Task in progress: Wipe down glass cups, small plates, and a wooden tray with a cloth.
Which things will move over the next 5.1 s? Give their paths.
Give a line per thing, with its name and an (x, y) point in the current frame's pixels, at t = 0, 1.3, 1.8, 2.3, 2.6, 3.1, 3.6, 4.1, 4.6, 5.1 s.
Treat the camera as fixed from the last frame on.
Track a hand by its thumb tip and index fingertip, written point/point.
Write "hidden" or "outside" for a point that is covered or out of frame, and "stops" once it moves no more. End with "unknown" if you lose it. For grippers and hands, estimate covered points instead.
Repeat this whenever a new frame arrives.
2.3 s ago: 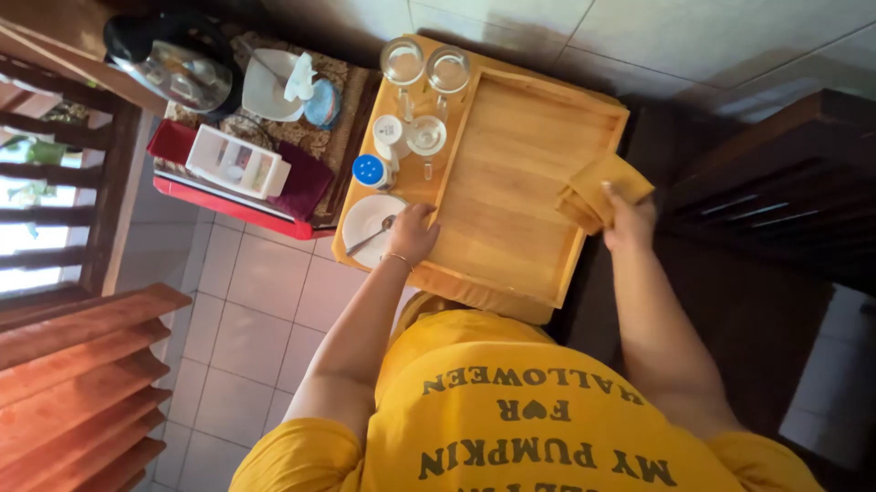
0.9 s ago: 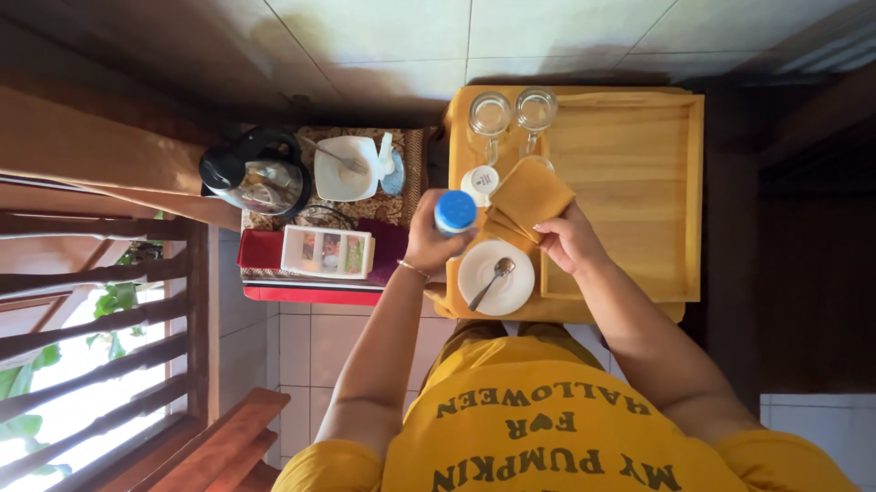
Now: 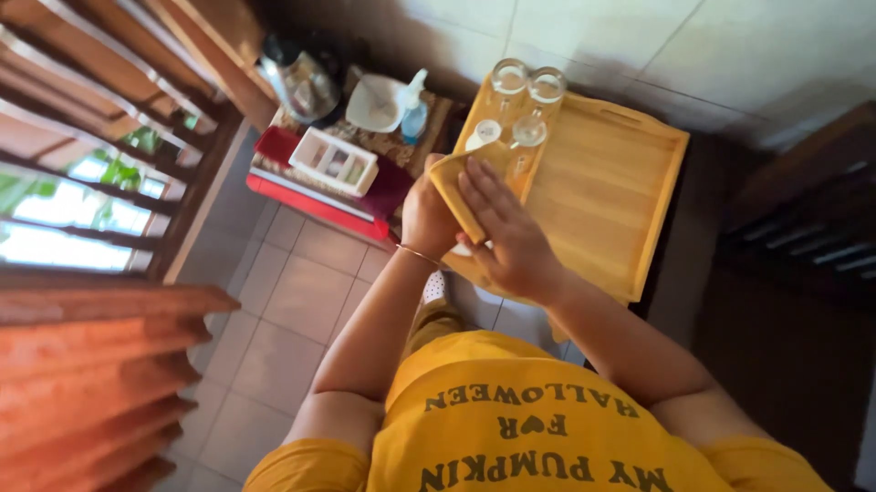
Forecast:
folded yellow cloth: (463, 184) (172, 418) (107, 373) (135, 335) (197, 330) (125, 391) (115, 458) (118, 429) (119, 366) (163, 334)
white shaker bottle with blue cap: hidden (153, 331) (196, 390) (197, 370) (175, 342) (153, 303) (85, 347) (121, 341) (208, 349) (208, 380)
left hand: (484, 194)/(473, 167) (74, 347)/(101, 306) (89, 340)/(115, 300) (126, 334)/(163, 326) (110, 333)/(112, 304) (165, 339)/(177, 303) (27, 371)/(53, 325) (86, 367)/(106, 325) (184, 360)/(176, 324) (197, 366)/(199, 334)
right hand: (459, 235)/(463, 176) (203, 457)/(143, 457) (138, 413)/(78, 384) (156, 358)/(93, 330) (185, 367)/(185, 296) (148, 446)/(106, 409) (154, 484)/(79, 460) (137, 466)/(96, 387) (123, 431)/(114, 315) (171, 389)/(161, 299)

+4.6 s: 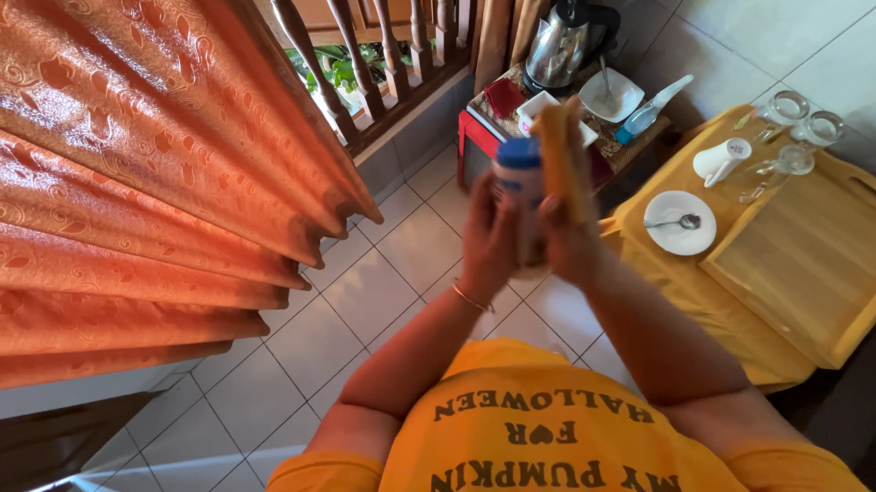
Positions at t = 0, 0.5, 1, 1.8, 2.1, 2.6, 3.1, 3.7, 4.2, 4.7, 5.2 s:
folded yellow cloth: (557, 157) (585, 151) (600, 149) (510, 270) (530, 269) (547, 227) (525, 196) (542, 201) (577, 169) (550, 196) (587, 172)
white shaker bottle with blue cap: (521, 202) (542, 220) (567, 218) (525, 232) (513, 205) (517, 184) (518, 199) (518, 218) (537, 210) (523, 256) (554, 238)
left hand: (509, 200)/(499, 172) (514, 210)/(516, 188) (588, 241)/(550, 171) (506, 191)/(510, 186) (523, 197)/(493, 156) (549, 206)/(508, 162) (526, 208)/(506, 169) (547, 226)/(522, 186) (556, 249)/(536, 193) (507, 184)/(546, 179) (524, 197)/(550, 190)
right hand: (544, 207)/(559, 119) (577, 197)/(582, 127) (614, 185)/(581, 156) (553, 203)/(513, 218) (556, 200)/(509, 212) (565, 203)/(541, 197) (519, 221)/(524, 167) (545, 221)/(549, 160) (574, 176)/(575, 145) (528, 234)/(522, 180) (563, 217)/(580, 151)

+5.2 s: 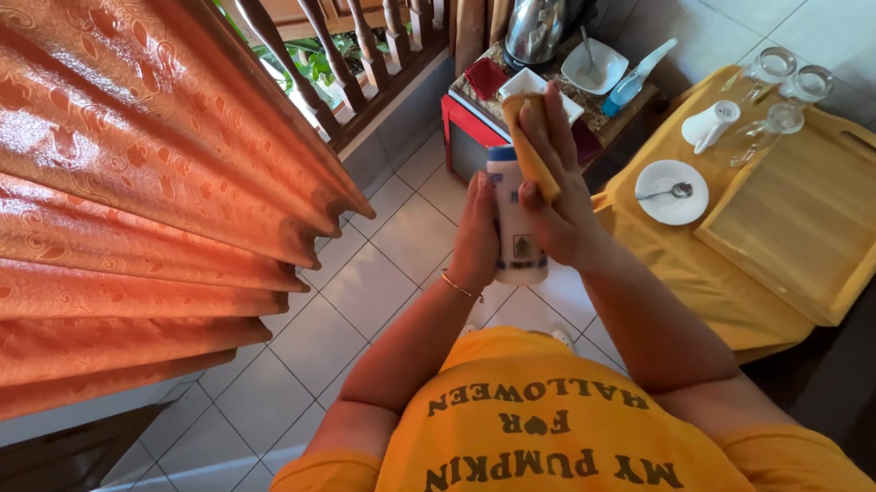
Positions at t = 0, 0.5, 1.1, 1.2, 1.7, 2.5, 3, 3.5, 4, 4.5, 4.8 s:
folded yellow cloth: (530, 144) (524, 179) (590, 196) (583, 204) (607, 239) outside outside outside outside outside outside
white shaker bottle with blue cap: (515, 215) (488, 190) (548, 183) (548, 187) (590, 161) (855, 281) outside outside outside outside (874, 147)
left hand: (479, 176)/(508, 166) (447, 171)/(476, 154) (521, 148)/(505, 131) (550, 155)/(533, 122) (619, 171)/(599, 133) (840, 297)/outside outside outside outside outside (865, 144)/outside
right hand: (512, 192)/(520, 122) (506, 222)/(530, 152) (532, 220)/(547, 169) (538, 214)/(544, 180) (639, 178)/(591, 175) outside/(864, 243) outside outside outside outside outside

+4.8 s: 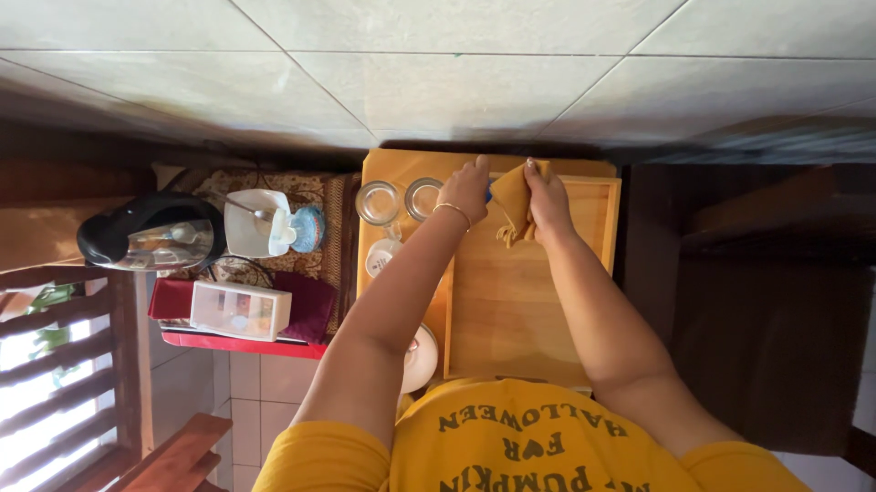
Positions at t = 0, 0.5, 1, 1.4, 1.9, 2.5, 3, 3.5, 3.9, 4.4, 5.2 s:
folded yellow cloth: (513, 200) (505, 183) (396, 143) (386, 148) (364, 156) (381, 263) (296, 323) (170, 461) outside outside outside
white shaker bottle with blue cap: (489, 195) (444, 167) stops
large clear glass mug: (379, 205) (379, 205) (376, 179) (377, 184) (330, 194) (364, 272) (311, 336) outside outside outside outside
left hand: (479, 200)/(481, 170) (415, 180)/(397, 146) (390, 212)/(333, 164) (387, 199)/(353, 163) (349, 211)/(295, 175) (311, 267)/(321, 231) (264, 354)/(290, 321) outside outside outside outside
right hand: (530, 162)/(520, 171) (525, 156)/(519, 154) (407, 151)/(401, 131) (394, 155)/(392, 130) (378, 171)/(373, 137) (359, 300)/(357, 237) (308, 343)/(308, 341) (187, 477)/(169, 454) outside outside outside

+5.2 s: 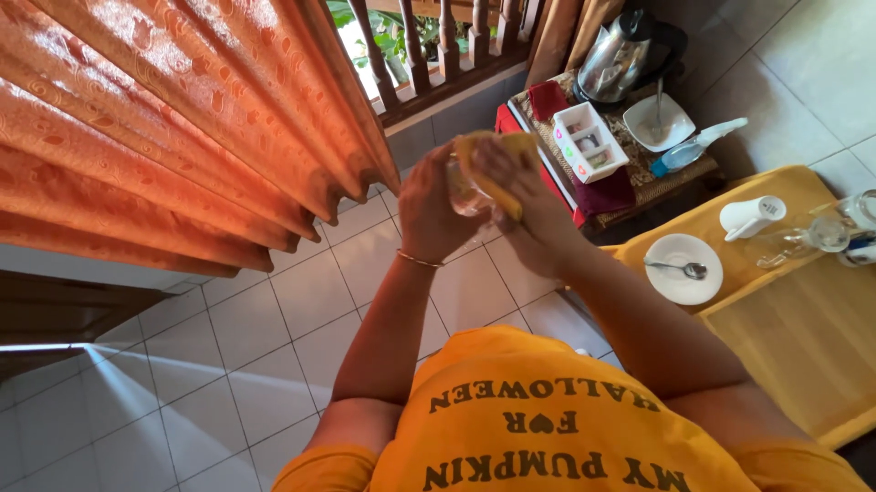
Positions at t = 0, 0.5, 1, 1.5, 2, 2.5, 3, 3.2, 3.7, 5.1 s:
folded yellow cloth: (493, 169) (538, 165) (569, 159) (503, 180) (512, 209) (503, 209) (489, 196) (499, 157) (539, 164) (556, 162)
large clear glass mug: (468, 189) (478, 182) (491, 186) (479, 175) (484, 175) (477, 165) (472, 184) (468, 193) (492, 191) (526, 186)
left hand: (494, 205)/(456, 141) (495, 214)/(456, 144) (515, 219)/(484, 156) (471, 174)/(483, 150) (436, 161)/(487, 152) (441, 134)/(486, 113) (435, 150)/(490, 135) (473, 148)/(488, 140) (463, 144)/(489, 113) (480, 156)/(496, 171)
right hand: (498, 204)/(483, 151) (547, 172)/(519, 159) (597, 162)/(594, 154) (500, 220)/(502, 166) (503, 256)/(493, 203) (496, 268)/(490, 206) (486, 258)/(483, 193) (493, 201)/(502, 133) (487, 221)/(519, 114) (534, 225)/(524, 176)

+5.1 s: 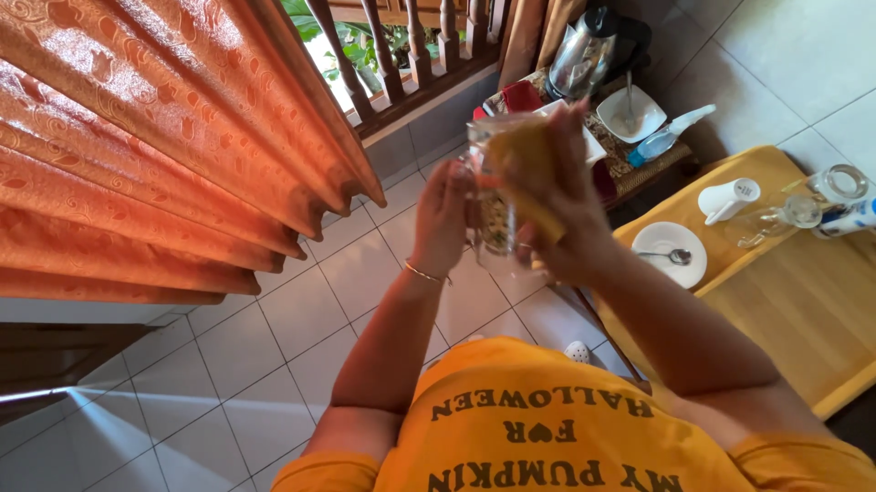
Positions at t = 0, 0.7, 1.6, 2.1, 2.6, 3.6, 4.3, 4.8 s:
folded yellow cloth: (526, 171) (530, 197) (560, 136) (515, 135) (497, 175) (572, 185) (601, 209) (654, 174)
large clear glass mug: (502, 194) (477, 158) (511, 161) (495, 190) (469, 168) (501, 175) (512, 166) (558, 188)
left hand: (454, 169)/(472, 182) (422, 148)/(443, 159) (514, 185)/(471, 128) (464, 172)/(494, 148) (475, 206)/(481, 142) (519, 234)/(481, 141) (528, 187)/(490, 146) (542, 219)/(533, 156)
right hand: (511, 234)/(495, 186) (527, 223)/(544, 149) (553, 141)/(578, 87) (509, 177)/(504, 113) (494, 204)/(519, 142) (536, 223)/(542, 151) (610, 240)/(616, 182) (674, 179)/(648, 173)

